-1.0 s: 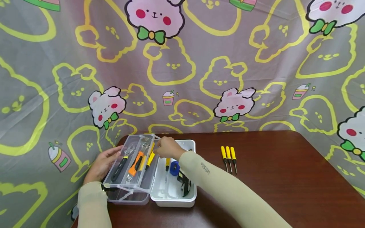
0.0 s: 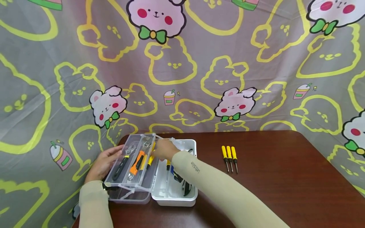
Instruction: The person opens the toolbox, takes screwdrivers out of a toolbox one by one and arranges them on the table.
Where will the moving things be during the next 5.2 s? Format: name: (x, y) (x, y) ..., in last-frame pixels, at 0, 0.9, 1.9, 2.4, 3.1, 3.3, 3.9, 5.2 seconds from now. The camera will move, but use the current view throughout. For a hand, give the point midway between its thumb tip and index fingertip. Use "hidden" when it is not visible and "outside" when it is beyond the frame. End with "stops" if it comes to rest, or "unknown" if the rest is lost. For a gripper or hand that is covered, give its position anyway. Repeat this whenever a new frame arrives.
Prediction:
yellow-handled screwdriver: (149, 163) (155, 166) (160, 162) (162, 157) (173, 148) (175, 147) (188, 146) (212, 148)
right hand: (154, 157) (156, 158) (160, 153) (158, 144) (168, 136) (172, 135) (184, 133) (209, 136)

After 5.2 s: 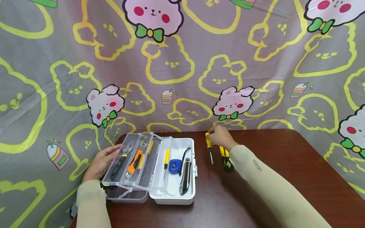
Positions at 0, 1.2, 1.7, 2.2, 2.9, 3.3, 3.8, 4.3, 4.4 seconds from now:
yellow-handled screwdriver: (209, 147) (229, 152) (234, 154) (236, 156) stops
right hand: (207, 135) (226, 141) (230, 143) (233, 145) (235, 147) (235, 147) (235, 147) (231, 141) (229, 141)

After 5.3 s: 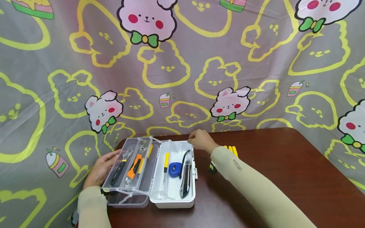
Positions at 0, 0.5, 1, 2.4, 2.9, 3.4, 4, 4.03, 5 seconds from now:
right hand: (188, 141) (171, 145) (160, 148) (150, 158) (150, 156) (153, 158) (155, 154) (155, 153) (157, 152)

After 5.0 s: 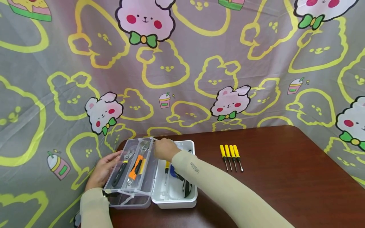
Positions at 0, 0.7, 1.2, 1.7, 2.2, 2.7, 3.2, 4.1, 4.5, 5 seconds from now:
yellow-handled screwdriver: hidden (168, 153) (170, 148) (174, 146) (181, 144) (189, 145) (197, 144) (210, 146) (218, 147) (226, 146)
right hand: (158, 152) (159, 143) (164, 141) (170, 137) (176, 134) (183, 133) (192, 132) (207, 134) (214, 135) (223, 135)

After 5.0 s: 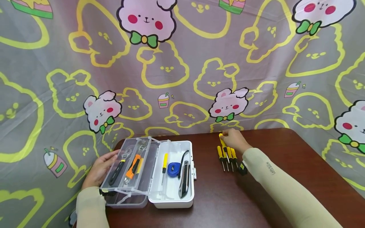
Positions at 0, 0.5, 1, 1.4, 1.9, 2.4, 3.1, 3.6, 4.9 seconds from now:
yellow-handled screwdriver: (224, 148) (232, 149) (237, 153) (239, 155) (239, 157) (240, 158) (240, 159) (240, 158) hidden
right hand: (221, 137) (229, 138) (234, 142) (236, 144) (237, 146) (237, 149) (237, 150) (237, 150) (215, 141)

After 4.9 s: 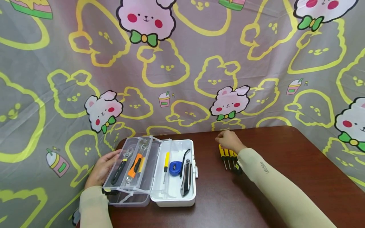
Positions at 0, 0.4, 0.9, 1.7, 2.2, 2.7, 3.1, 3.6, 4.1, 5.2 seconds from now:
yellow-handled screwdriver: (140, 170) (140, 170) (140, 170) (140, 170) (140, 170) (140, 170) (140, 170) (140, 170) (145, 170) (150, 173)
right hand: (216, 140) (202, 141) (182, 141) (164, 146) (156, 152) (150, 160) (147, 167) (144, 169) (147, 169) (153, 162)

